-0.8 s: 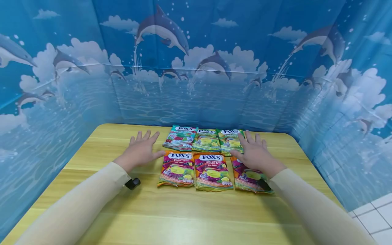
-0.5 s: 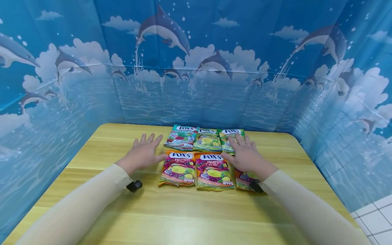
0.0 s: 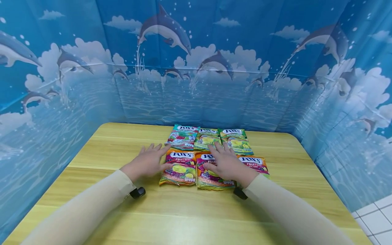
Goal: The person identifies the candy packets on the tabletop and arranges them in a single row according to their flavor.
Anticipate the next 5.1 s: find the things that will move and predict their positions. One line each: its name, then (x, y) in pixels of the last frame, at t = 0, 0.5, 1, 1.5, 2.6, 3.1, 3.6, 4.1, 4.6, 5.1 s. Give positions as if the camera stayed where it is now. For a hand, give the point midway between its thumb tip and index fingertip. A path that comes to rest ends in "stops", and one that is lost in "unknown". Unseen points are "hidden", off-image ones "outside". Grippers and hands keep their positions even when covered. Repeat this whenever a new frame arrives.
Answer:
orange and purple Fox's candy packet: (179, 168) (179, 168) (179, 168) (179, 168) (178, 168) (177, 168) (170, 165) (146, 163) (119, 162) (105, 166)
left hand: (178, 155) (178, 160) (179, 164) (179, 166) (175, 168) (174, 166) (169, 163) (149, 159) (122, 157) (108, 162)
right hand: (212, 154) (203, 161) (199, 166) (197, 168) (192, 169) (189, 169) (182, 168) (159, 164) (132, 164) (118, 170)

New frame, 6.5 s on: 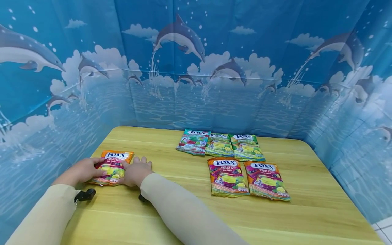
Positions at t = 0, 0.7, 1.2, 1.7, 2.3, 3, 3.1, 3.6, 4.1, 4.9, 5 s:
left hand: (113, 165) (112, 165) (113, 165) (113, 165) (113, 164) (117, 161) (122, 158) (165, 151) (206, 159) (226, 173) (226, 174)
right hand: (124, 171) (125, 171) (125, 171) (125, 171) (125, 170) (137, 173) (143, 172) (185, 162) (224, 166) (238, 174) (239, 175)

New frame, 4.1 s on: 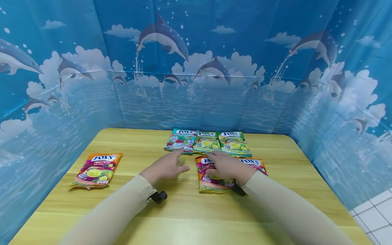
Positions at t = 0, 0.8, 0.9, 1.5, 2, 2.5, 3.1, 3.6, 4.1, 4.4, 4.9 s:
orange and purple Fox's candy packet: (213, 175) (216, 174) (216, 174) (215, 174) (214, 173) (200, 169) (164, 164) (143, 166) (131, 169) stops
left hand: (193, 157) (213, 170) (213, 171) (213, 171) (212, 170) (200, 164) (168, 158) (148, 161) (136, 164) (134, 166) (135, 167)
right hand: (211, 163) (225, 171) (226, 171) (226, 172) (225, 170) (212, 164) (179, 160) (158, 163) (148, 166) (147, 168) (147, 170)

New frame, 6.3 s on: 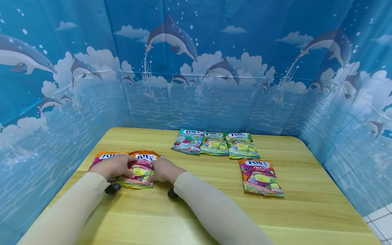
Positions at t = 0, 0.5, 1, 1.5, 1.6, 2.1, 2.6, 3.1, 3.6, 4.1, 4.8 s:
left hand: (143, 168) (143, 168) (143, 168) (143, 168) (143, 169) (157, 155) (204, 155) (238, 166) (255, 173) (259, 177) unknown
right hand: (154, 172) (154, 172) (154, 172) (155, 172) (155, 171) (178, 158) (226, 157) (259, 167) (272, 176) stops

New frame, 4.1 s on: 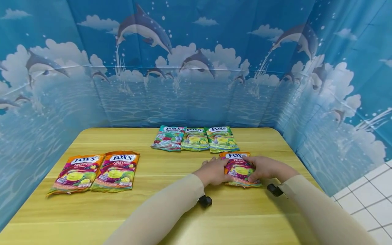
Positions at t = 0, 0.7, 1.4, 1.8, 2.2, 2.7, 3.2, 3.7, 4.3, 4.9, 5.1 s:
orange and purple Fox's candy packet: (240, 170) (239, 170) (240, 169) (239, 169) (228, 165) (207, 162) (184, 162) (166, 166) (157, 168) stops
right hand: (250, 170) (250, 169) (250, 170) (251, 166) (239, 162) (219, 157) (197, 157) (180, 161) (174, 162) (174, 167) (174, 168)

